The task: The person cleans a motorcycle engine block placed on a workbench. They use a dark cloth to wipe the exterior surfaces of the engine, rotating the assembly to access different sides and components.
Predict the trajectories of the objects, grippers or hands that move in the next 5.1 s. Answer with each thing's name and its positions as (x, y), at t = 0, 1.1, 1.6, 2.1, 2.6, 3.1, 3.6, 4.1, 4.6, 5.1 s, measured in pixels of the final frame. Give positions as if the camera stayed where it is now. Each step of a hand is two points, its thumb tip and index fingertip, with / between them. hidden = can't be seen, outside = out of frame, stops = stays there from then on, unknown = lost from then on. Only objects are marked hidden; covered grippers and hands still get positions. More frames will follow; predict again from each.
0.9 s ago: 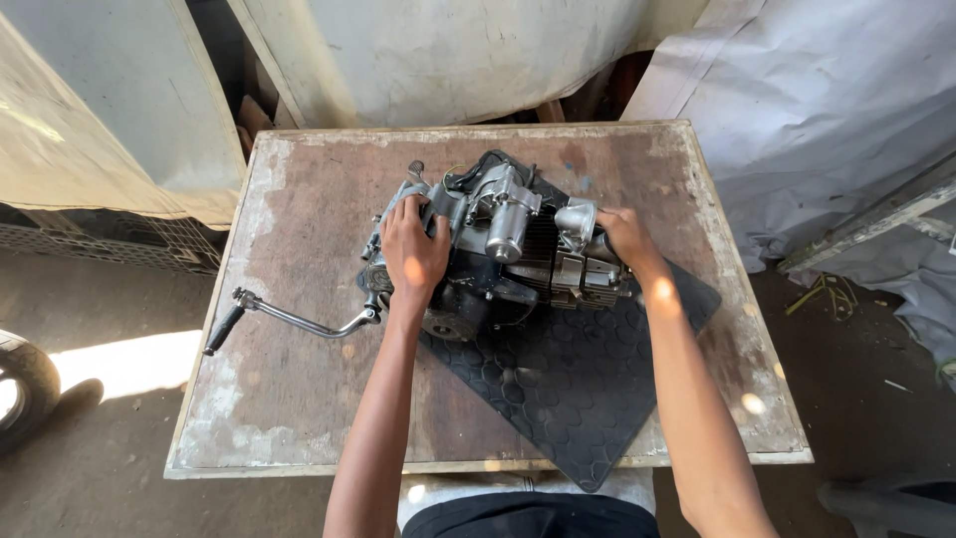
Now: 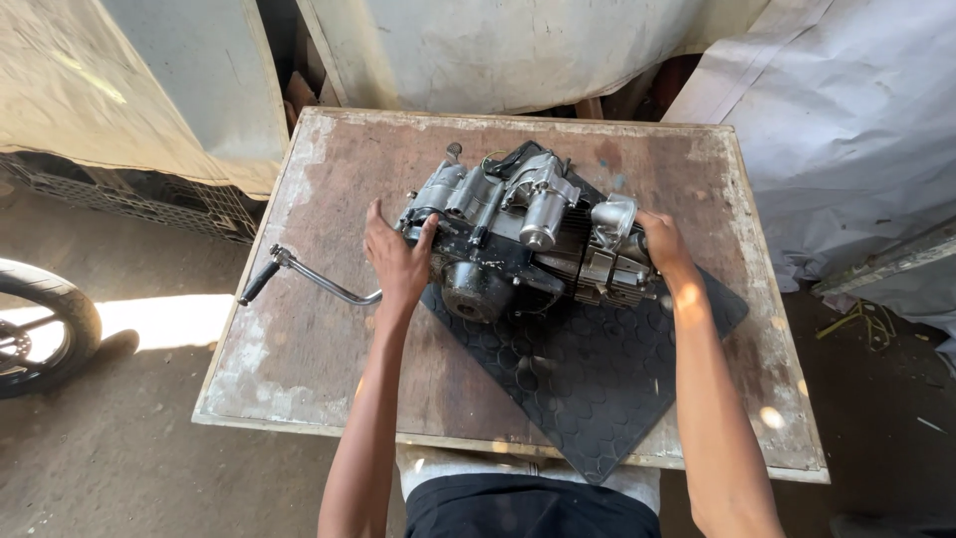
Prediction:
motorcycle engine with kick-start lever: (515, 236) (522, 237) (533, 244) (535, 248) (527, 258) (530, 260) (519, 261) (511, 256) stops
dark olive cloth: (636, 242) (635, 244) (641, 265) (647, 286) (653, 309) (625, 338) (569, 357) (545, 229) (534, 207) (613, 155)
left hand: (435, 217)/(379, 198) (476, 244)/(429, 194) (511, 268)/(452, 188) (523, 269)/(461, 184) (509, 197)/(476, 165) (496, 168)/(468, 158) (491, 156)/(462, 153) (493, 157)/(464, 144) (491, 162)/(458, 141) (567, 153)/(556, 95)
right hand: (628, 212)/(614, 219) (630, 209)/(623, 221) (651, 235)/(651, 242) (644, 246)/(637, 238) (644, 292)/(639, 304) (623, 329)/(623, 330) (564, 357)/(568, 365) (546, 253)/(556, 222) (549, 216)/(543, 209) (671, 86)/(615, 103)

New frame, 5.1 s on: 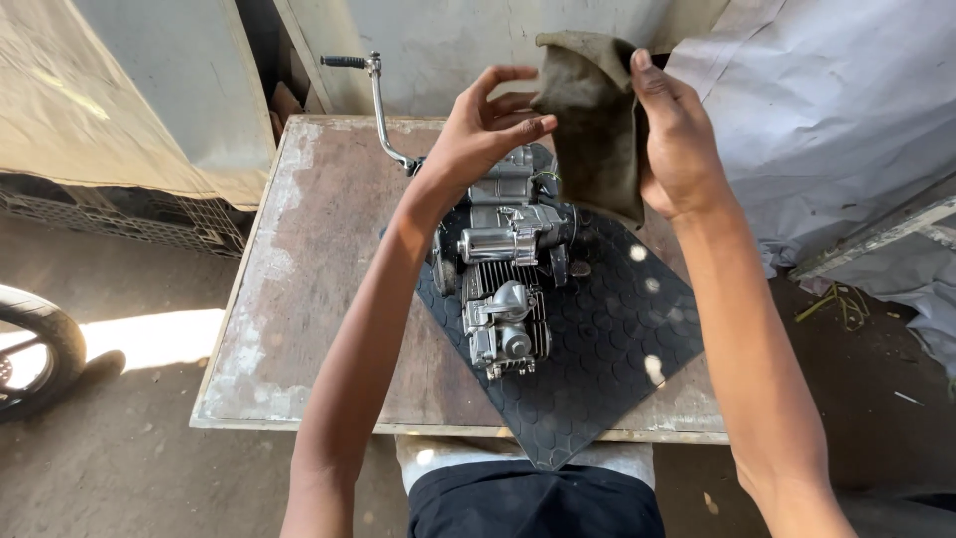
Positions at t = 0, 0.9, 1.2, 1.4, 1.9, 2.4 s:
dark olive cloth: (595, 127) (555, 214) stops
left hand: (551, 129)/(539, 76) (557, 248)/(534, 198) (567, 244)/(532, 206) (567, 242)/(533, 203) (567, 259)/(539, 203) (569, 240)/(535, 197)
right hand: (645, 58)/(595, 79) (593, 192)/(585, 169) (580, 256)/(576, 246) (563, 302)/(570, 257) (553, 295)/(575, 256) (551, 296)/(574, 257)

